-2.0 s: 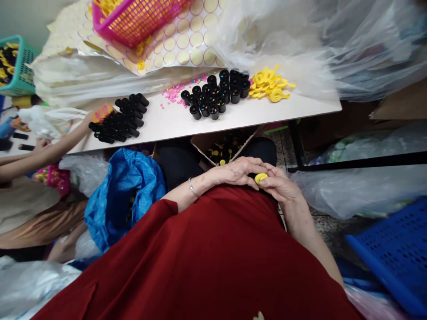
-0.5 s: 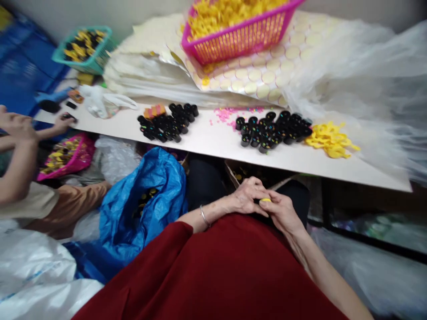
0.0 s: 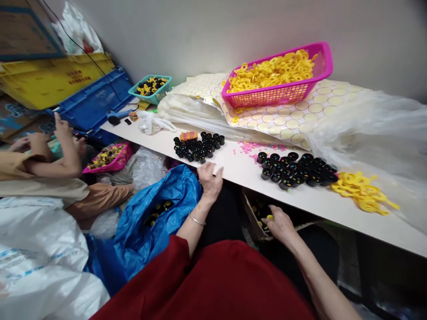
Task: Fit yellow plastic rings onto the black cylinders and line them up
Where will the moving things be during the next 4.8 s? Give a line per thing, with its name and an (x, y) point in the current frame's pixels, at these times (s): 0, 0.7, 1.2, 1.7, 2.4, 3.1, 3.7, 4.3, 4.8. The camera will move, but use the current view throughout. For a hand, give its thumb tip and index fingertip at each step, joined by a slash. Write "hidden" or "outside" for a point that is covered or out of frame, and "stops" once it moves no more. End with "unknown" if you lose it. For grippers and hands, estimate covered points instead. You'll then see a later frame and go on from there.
black cylinder: hidden (214, 163) (251, 173) stops
left hand: (225, 169)/(221, 166) (219, 164)/(214, 165) (255, 178)/(251, 173) (247, 167)/(243, 158) (236, 158)/(237, 160) (238, 162)/(238, 165) (254, 171)/(256, 173) stops
right hand: (265, 217)/(265, 209) (302, 214)/(300, 214) (356, 205)/(362, 201) (339, 197)/(352, 191) (331, 199)/(339, 195) (327, 202)/(332, 195) stops

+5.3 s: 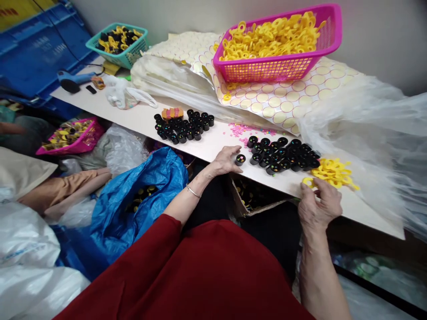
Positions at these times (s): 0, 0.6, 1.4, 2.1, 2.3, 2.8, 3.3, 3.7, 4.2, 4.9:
black cylinder: (240, 159) (238, 165) (237, 165) (231, 163) (229, 163) (230, 163) (237, 184) hidden hidden hidden
yellow plastic ring: (308, 181) (238, 161) (239, 162) (233, 158) (231, 158) (232, 158) (241, 183) (261, 200) (255, 207) hidden
left hand: (241, 170)/(243, 150) (235, 166)/(239, 162) (237, 156)/(238, 163) (231, 154)/(232, 157) (229, 152)/(231, 157) (231, 154)/(232, 156) (245, 192)/(248, 180) (263, 209)/(257, 206) unknown
right hand: (300, 182)/(308, 177) (236, 162)/(238, 158) (236, 166)/(245, 158) (233, 153)/(234, 159) (232, 151)/(232, 160) (231, 149)/(234, 156) (252, 175)/(243, 178) (254, 202)/(252, 192) (248, 205)/(246, 196) (292, 191)/(288, 190)

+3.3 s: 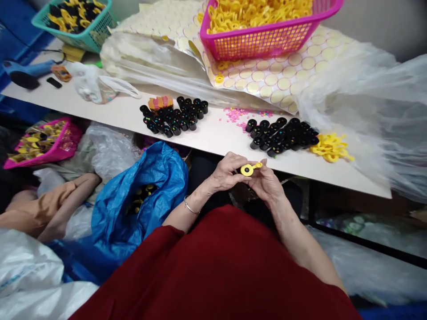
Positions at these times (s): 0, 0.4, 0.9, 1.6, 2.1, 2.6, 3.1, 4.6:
yellow plastic ring: (248, 170) (269, 183) (262, 191) hidden hidden hidden hidden hidden
black cylinder: hidden hidden hidden hidden (231, 138) (233, 140) (236, 142) (237, 144)
left hand: (254, 178)/(255, 166) (272, 192)/(264, 190) unknown
right hand: (260, 160)/(249, 164) (263, 187)/(259, 177) (255, 190)/(251, 181) (297, 170)/(291, 170) (334, 149)/(335, 150) (311, 158)/(307, 162) (293, 159)/(299, 154) (296, 157)/(296, 158)

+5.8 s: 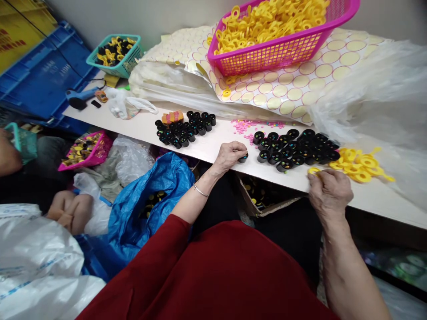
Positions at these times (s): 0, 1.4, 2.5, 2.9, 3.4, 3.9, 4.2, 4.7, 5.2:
yellow plastic ring: (314, 172) (258, 167) (246, 154) stops
right hand: (309, 174)/(312, 176) (254, 168)/(260, 169) (242, 155)/(247, 158) (242, 156)/(247, 158) (242, 156)/(243, 156) (242, 156)/(243, 152) stops

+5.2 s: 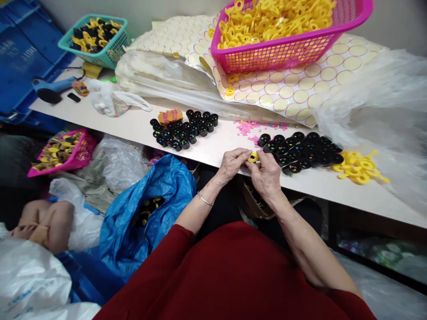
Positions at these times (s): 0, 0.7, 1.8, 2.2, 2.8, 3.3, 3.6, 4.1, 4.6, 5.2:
black cylinder: (252, 160) (252, 161) (249, 162) (248, 160) (247, 161) (257, 189) (286, 208) (303, 228) (275, 209) hidden
yellow plastic ring: (254, 157) (253, 157) (250, 157) (249, 156) (248, 158) (266, 189) (295, 210) (307, 226) (279, 206) hidden
left hand: (253, 152)/(253, 155) (244, 170)/(249, 151) (246, 165)/(252, 162) (245, 157)/(250, 157) (247, 156)/(250, 157) (272, 203)/(267, 186) (301, 220)/(296, 206) (304, 229)/(304, 227) (273, 201)/(276, 191) (218, 129)/(213, 128)
right hand: (250, 160)/(251, 155) (248, 161)/(251, 149) (248, 161)/(251, 160) (247, 161)/(250, 159) (247, 161)/(250, 161) (284, 191)/(275, 183) (307, 226)/(297, 204) (305, 233)/(296, 210) (273, 204)/(272, 194) (355, 190)/(348, 188)

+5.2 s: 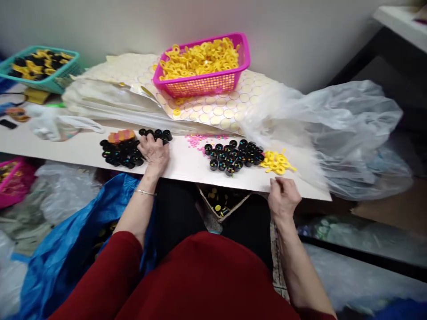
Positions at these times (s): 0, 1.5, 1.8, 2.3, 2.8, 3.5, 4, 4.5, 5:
yellow plastic ring: hidden (261, 178) (255, 179) (256, 179) (254, 179) (261, 178) (244, 183) (243, 182) (249, 179)
left hand: (167, 146)/(164, 144) (188, 150)/(189, 148) (189, 146)/(191, 150) (199, 159)/(199, 160) (198, 159)/(200, 160) (199, 165)/(196, 155) (187, 157)/(189, 159) (192, 149)/(194, 150) (194, 153)/(195, 158)
right hand: (270, 181)/(268, 181) (264, 174)/(265, 170) (259, 174)/(258, 174) (261, 174)/(261, 175) (257, 174)/(258, 175) (258, 179)/(261, 174) (241, 184)/(245, 177) (241, 185)/(243, 178) (246, 182)/(248, 176)

